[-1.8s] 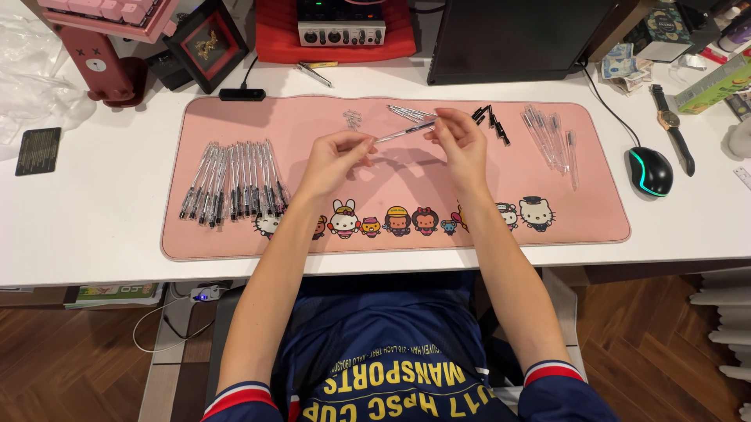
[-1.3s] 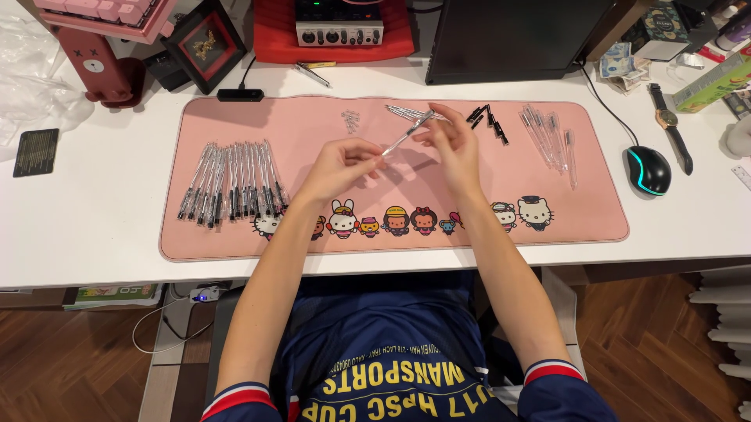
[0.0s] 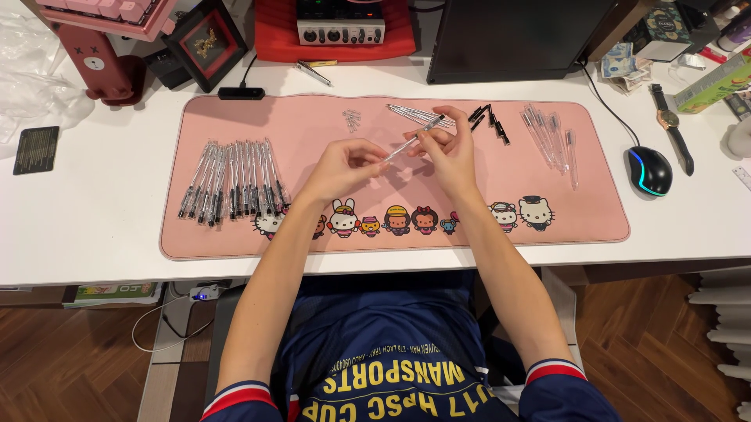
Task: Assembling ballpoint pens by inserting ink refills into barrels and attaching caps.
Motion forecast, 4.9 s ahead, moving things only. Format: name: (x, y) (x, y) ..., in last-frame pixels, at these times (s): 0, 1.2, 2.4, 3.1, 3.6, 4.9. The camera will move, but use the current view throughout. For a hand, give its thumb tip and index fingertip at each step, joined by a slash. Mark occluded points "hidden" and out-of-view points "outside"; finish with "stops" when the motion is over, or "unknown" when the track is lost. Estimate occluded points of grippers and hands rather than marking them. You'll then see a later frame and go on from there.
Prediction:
left hand: (385, 168)/(388, 151) (382, 150)/(379, 140) (386, 156)/(385, 144) stops
right hand: (420, 134)/(435, 111) (465, 115)/(411, 128) (472, 113)/(419, 132) (430, 127)/(413, 131) (426, 129)/(413, 135) (465, 115)/(421, 126)

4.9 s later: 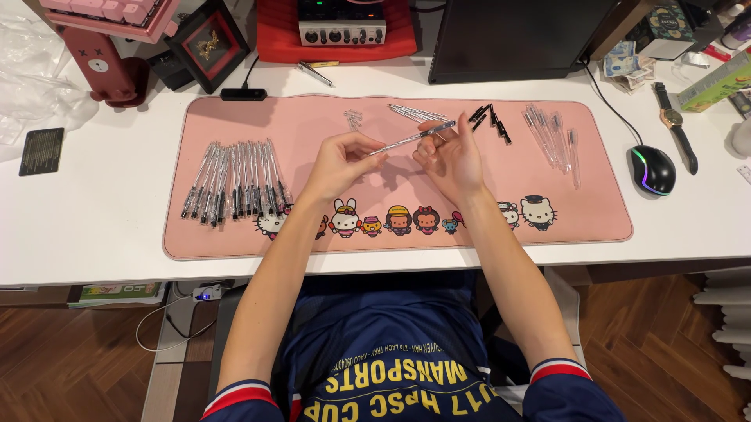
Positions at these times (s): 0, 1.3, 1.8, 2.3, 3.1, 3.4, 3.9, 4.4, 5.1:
clear ballpoint pen with black cap: (412, 138) (414, 138) (269, 153) (177, 170) (219, 184) (218, 183) (215, 182) stops
left hand: (387, 162)/(386, 147) (385, 153)/(383, 138) (252, 110)/(256, 106) (162, 120)/(164, 122) (216, 154)/(195, 152) (266, 163)/(195, 152) (289, 165)/(218, 142) (371, 140)/(361, 128) (401, 174)/(400, 172)
right hand: (466, 115)/(421, 126) (426, 134)/(418, 130) (413, 152)/(402, 133) (412, 154)/(399, 138) (416, 150)/(403, 140) (416, 147)/(404, 139) (416, 146)/(404, 139) (408, 151)/(394, 147) (567, 156)/(584, 153)

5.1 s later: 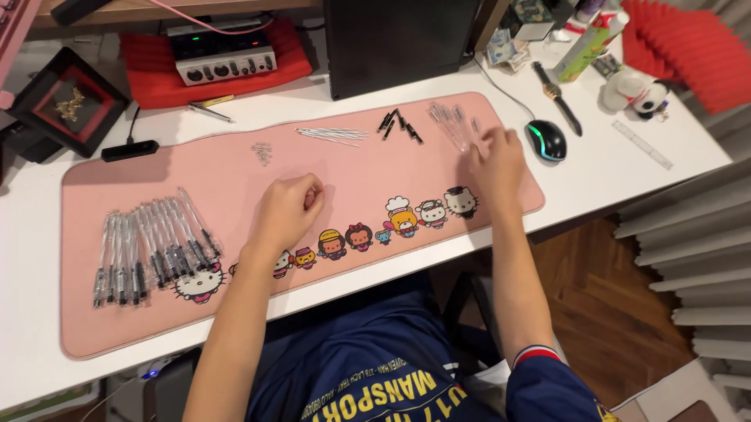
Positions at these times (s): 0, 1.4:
clear empty pen barrel: (481, 138) (466, 118)

